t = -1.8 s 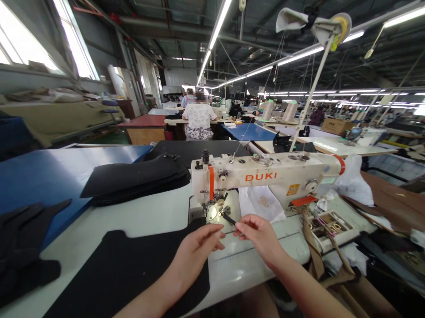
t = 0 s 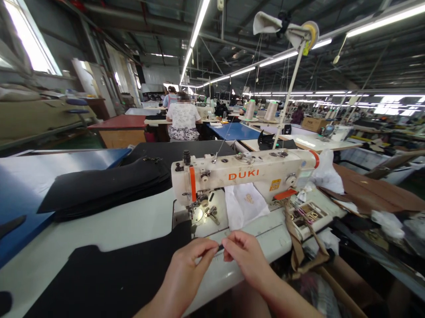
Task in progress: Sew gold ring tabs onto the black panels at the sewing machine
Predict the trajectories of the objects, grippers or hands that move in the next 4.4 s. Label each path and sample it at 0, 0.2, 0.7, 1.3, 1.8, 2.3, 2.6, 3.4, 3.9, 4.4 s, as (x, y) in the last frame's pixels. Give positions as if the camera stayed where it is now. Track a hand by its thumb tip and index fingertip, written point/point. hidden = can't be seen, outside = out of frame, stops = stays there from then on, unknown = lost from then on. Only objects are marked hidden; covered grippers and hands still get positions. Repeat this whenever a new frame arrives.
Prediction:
short black strap tab: (220, 247) (222, 246) (219, 240) (223, 242) (227, 247) (224, 246) (230, 249) (231, 244) (237, 241) (242, 239)
pink thread snips with tan strap: (298, 213) (298, 213) (298, 213) (298, 213) (298, 213) (298, 213) (298, 213) (299, 205) (316, 209) (251, 255)
left hand: (216, 251)/(220, 253) (212, 255)/(223, 253) (207, 235)/(210, 240) (209, 263)/(210, 262) (217, 248)/(221, 251) (209, 257)/(211, 252) (226, 249)/(229, 255) (229, 243)/(228, 245) (233, 237)/(234, 247) (238, 237)/(239, 245)
right hand: (222, 239)/(227, 253) (221, 238)/(229, 250) (226, 232)/(231, 247) (230, 233)/(235, 248) (232, 240)/(236, 253) (234, 239)/(237, 251) (232, 243)/(236, 254) (296, 209)/(294, 212) (314, 215)/(310, 217) (252, 250)/(246, 272)

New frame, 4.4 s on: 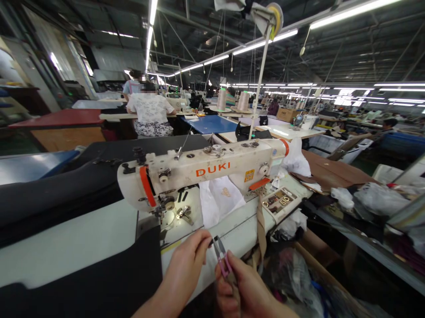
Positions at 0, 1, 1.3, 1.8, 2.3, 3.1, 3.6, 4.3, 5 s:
short black strap tab: (213, 240) (214, 239) (215, 239) (211, 245) (194, 254) (176, 255) (162, 261) (158, 269) (161, 263)
gold D-ring: hidden hidden hidden hidden hidden hidden hidden (201, 224) (171, 256)
pink thread snips with tan strap: (222, 256) (222, 258) (220, 257) (271, 201) (257, 196) (265, 200) stops
left hand: (209, 239)/(211, 246) (209, 240)/(212, 246) (209, 241)/(213, 246) (208, 241)/(210, 242) (191, 249)/(195, 243) (173, 257)/(176, 262) (158, 262)/(159, 259) (147, 275)/(154, 271) (152, 271)/(151, 273)
right hand: (225, 249)/(218, 274) (226, 254)/(215, 276) (222, 243)/(213, 270) (272, 194)/(265, 205) (253, 196)/(251, 195) (183, 248)/(182, 249) unknown

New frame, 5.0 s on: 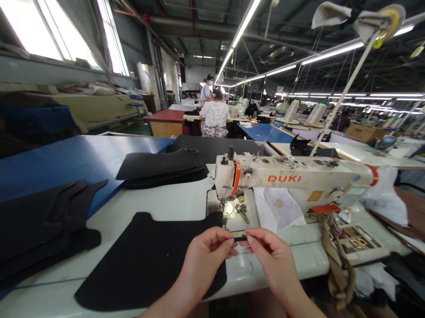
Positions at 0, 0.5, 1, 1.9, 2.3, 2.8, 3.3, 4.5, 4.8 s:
short black strap tab: (240, 238) (236, 239) (223, 258) (222, 253) (223, 257) (227, 251) (228, 251) (221, 242) (226, 231)
gold D-ring: (246, 237) (239, 240) (226, 258) (220, 256) (222, 257) (227, 255) (225, 254) (216, 242) (221, 231)
left hand: (236, 241)/(232, 243) (232, 245)/(233, 247) (226, 253)/(221, 258) (220, 260)/(217, 257) (220, 260)/(218, 258) (229, 255)/(223, 247) (227, 254)/(220, 254) (216, 237)/(215, 234) (214, 231)/(219, 215)
right hand: (248, 237)/(245, 235) (241, 241)/(239, 241) (227, 255)/(229, 257) (221, 259)/(223, 255) (229, 254)/(228, 260) (230, 253)/(232, 258) (232, 254)/(231, 247) (226, 244)/(223, 247) (228, 232)/(227, 235)

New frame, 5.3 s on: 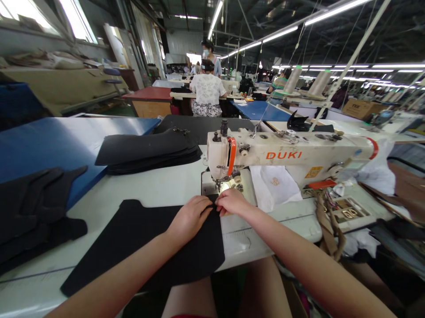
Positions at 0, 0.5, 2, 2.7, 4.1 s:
black fabric panel: (147, 243) (151, 242) (155, 240) stops
right hand: (217, 205)/(216, 209) (216, 205)/(215, 207) (222, 227)/(217, 219) (219, 236)/(214, 228) (219, 222)/(215, 215)

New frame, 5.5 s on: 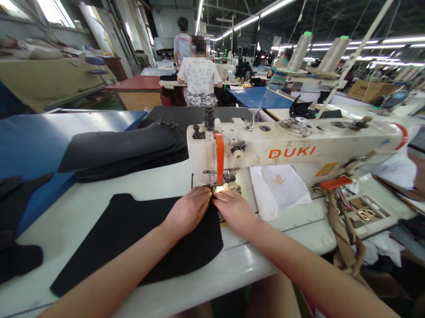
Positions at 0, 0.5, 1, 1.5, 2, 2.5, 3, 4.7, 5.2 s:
black fabric panel: (141, 237) (144, 235) (144, 236) (140, 236) (141, 235) (128, 259) (117, 285) (146, 246) (123, 278)
short black strap tab: (212, 195) (211, 199) (212, 200) (212, 198) (212, 197) (207, 216) (200, 229) hidden hidden
pink thread snips with tan strap: (345, 201) (345, 201) (345, 201) (345, 201) (345, 201) (345, 201) (345, 201) hidden (296, 242)
left hand: (210, 199)/(215, 198) (209, 201)/(216, 197) (210, 202)/(214, 197) (210, 201)/(214, 194) (210, 199)/(213, 193) (201, 218)/(208, 210) (191, 239)/(200, 225) (199, 217)/(197, 219) (197, 216)/(196, 222)
right hand: (216, 206)/(213, 205) (216, 214)/(212, 214) (215, 215)/(212, 215) (215, 212)/(212, 212) (215, 212)/(212, 212) (209, 233)/(206, 232) (205, 256)/(197, 244) unknown

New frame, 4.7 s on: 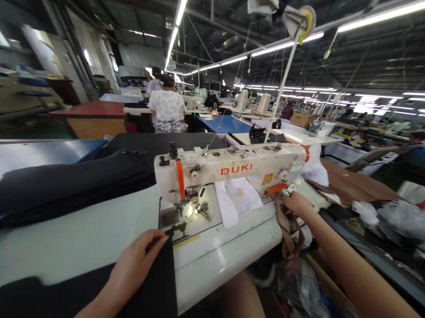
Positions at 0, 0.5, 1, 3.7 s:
black fabric panel: (100, 296) outside outside hidden
pink thread snips with tan strap: hidden (244, 239) (178, 256) hidden
left hand: (165, 239)/(164, 243) (164, 239)/(163, 246) (162, 237)/(162, 246) (68, 214)/(67, 193)

